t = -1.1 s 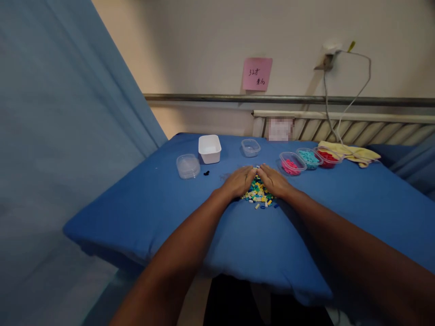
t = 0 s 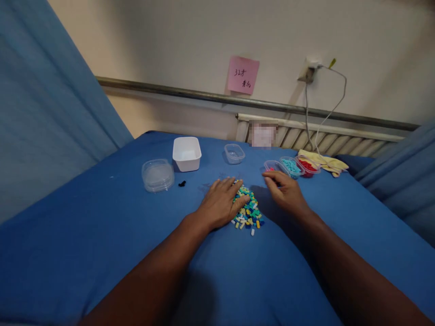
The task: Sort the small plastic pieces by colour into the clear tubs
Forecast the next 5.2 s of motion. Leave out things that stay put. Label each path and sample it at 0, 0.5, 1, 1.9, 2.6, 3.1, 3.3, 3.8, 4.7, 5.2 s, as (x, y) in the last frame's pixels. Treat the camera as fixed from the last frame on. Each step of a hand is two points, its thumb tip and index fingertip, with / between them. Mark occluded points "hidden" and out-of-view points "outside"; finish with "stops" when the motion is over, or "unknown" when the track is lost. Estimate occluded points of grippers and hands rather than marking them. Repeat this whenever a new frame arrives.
pile of mixed-colour plastic pieces: (245, 206) (237, 203) (234, 203) (235, 205) (241, 204) (244, 204) (244, 205) (245, 205) (249, 209) (249, 212)
empty clear rectangular tub: (235, 154) (235, 154) (235, 154) (235, 155) (279, 184) (282, 185) stops
left hand: (251, 199)/(243, 183) (258, 213)/(254, 196) (259, 215)/(255, 196) (260, 220)/(258, 202) (257, 207)/(249, 190) (246, 201)/(242, 186) (241, 197)/(238, 183) (243, 239)/(240, 211) (259, 258)/(253, 223) (251, 302)/(252, 269)
right hand: (267, 180)/(261, 177) (271, 172)/(268, 171) (291, 173)/(289, 170) (236, 163)/(233, 159) (292, 197)/(284, 187) (256, 241)/(244, 213) (248, 250)/(239, 210) (266, 262)/(250, 221) (273, 223)/(265, 222) (273, 274)/(263, 267)

